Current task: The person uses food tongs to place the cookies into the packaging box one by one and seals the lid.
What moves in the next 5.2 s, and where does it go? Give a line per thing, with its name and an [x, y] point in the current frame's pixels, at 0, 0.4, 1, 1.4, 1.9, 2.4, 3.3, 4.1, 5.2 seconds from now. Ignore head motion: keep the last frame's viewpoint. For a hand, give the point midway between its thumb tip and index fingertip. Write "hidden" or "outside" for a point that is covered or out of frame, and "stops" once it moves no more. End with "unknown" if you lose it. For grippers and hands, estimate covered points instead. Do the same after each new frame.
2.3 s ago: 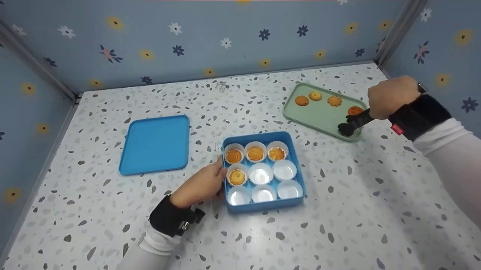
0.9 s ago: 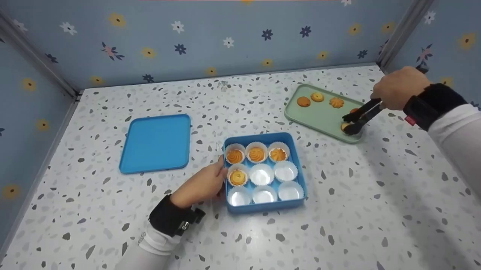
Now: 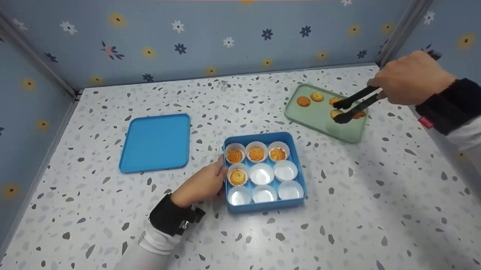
black food tongs: [370, 97] [339, 103] [280, 152] [278, 156] [276, 156] [328, 97] [359, 106] stops
pale yellow round cookie: [337, 115] [303, 122] [259, 169] [261, 174] stops
right hand: [376, 93] [345, 99] [290, 140] [285, 146] [286, 143] [329, 98] [362, 107] [357, 111] [359, 108]

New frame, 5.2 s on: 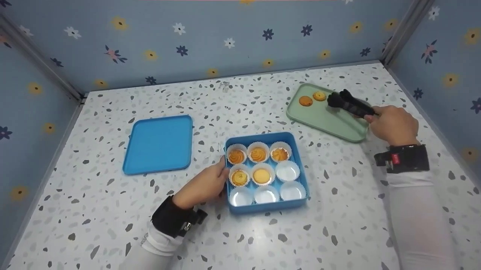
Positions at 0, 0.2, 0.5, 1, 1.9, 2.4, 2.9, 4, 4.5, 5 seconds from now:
black food tongs: [358, 107] [358, 106] [356, 104] [350, 111] [345, 115] [340, 109] [344, 105] [343, 102] [344, 102] [314, 148]
orange star-shaped cookie: hidden hidden [330, 104] [322, 109] [315, 109] [314, 113] [318, 113] [325, 114] [316, 115] hidden
right hand: [362, 107] [362, 106] [360, 105] [351, 110] [344, 112] [339, 107] [346, 104] [354, 100] [350, 102] [324, 148]

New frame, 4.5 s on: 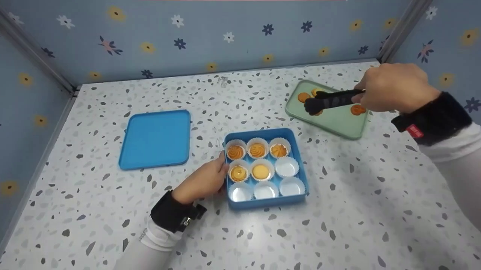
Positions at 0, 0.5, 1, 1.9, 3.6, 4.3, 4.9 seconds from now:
black food tongs: [344, 98] [316, 144] [309, 152] [315, 139] [385, 93] [381, 97] [363, 96]
orange star-shaped cookie: [316, 112] hidden hidden [285, 168] stops
right hand: [350, 98] [325, 144] [319, 151] [323, 140] [387, 88] [388, 92] [365, 91]

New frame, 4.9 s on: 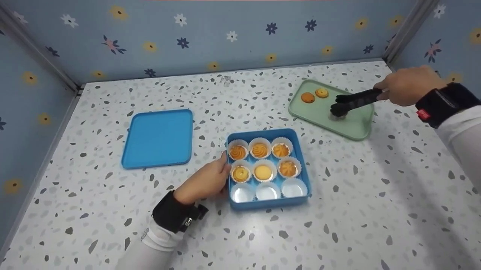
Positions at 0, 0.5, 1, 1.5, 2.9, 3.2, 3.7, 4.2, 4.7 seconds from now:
black food tongs: [368, 97] [357, 94] [290, 158] [277, 170] [293, 141] [337, 92] [341, 95] [335, 96] [337, 94]
dark brown pretzel-shaped cookie: hidden hidden [254, 178] [242, 190] [243, 195] stops
right hand: [370, 91] [363, 90] [291, 150] [275, 165] [295, 135] [337, 91] [343, 91] [336, 93] [339, 91]

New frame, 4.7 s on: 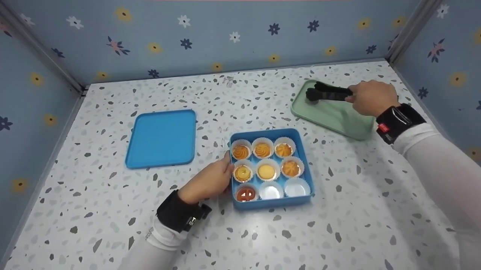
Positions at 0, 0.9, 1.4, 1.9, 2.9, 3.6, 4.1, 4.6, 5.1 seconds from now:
black food tongs: [340, 94] [328, 121] [308, 166] [306, 173] [313, 155] [356, 96] [350, 96] [348, 94] [353, 95]
golden brown round cookie: hidden [286, 122] [270, 180] [270, 190] stops
right hand: [342, 91] [331, 117] [312, 159] [307, 167] [317, 146] [358, 95] [352, 93] [349, 93] [360, 95]

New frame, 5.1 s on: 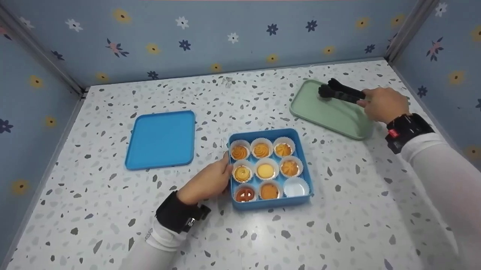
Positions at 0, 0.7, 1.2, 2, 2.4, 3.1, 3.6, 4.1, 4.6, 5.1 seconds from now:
black food tongs: [352, 94] [335, 120] [326, 158] [323, 172] [324, 170] [323, 171] [321, 167] [307, 169] [322, 166] [324, 169]
yellow swirl ring cookie: hidden [295, 118] [287, 167] [294, 188] [295, 187] [288, 189] [287, 188] [289, 191] [294, 189] [294, 188]
right hand: [359, 95] [339, 117] [328, 152] [326, 164] [326, 163] [326, 163] [325, 159] [309, 162] [325, 159] [329, 161]

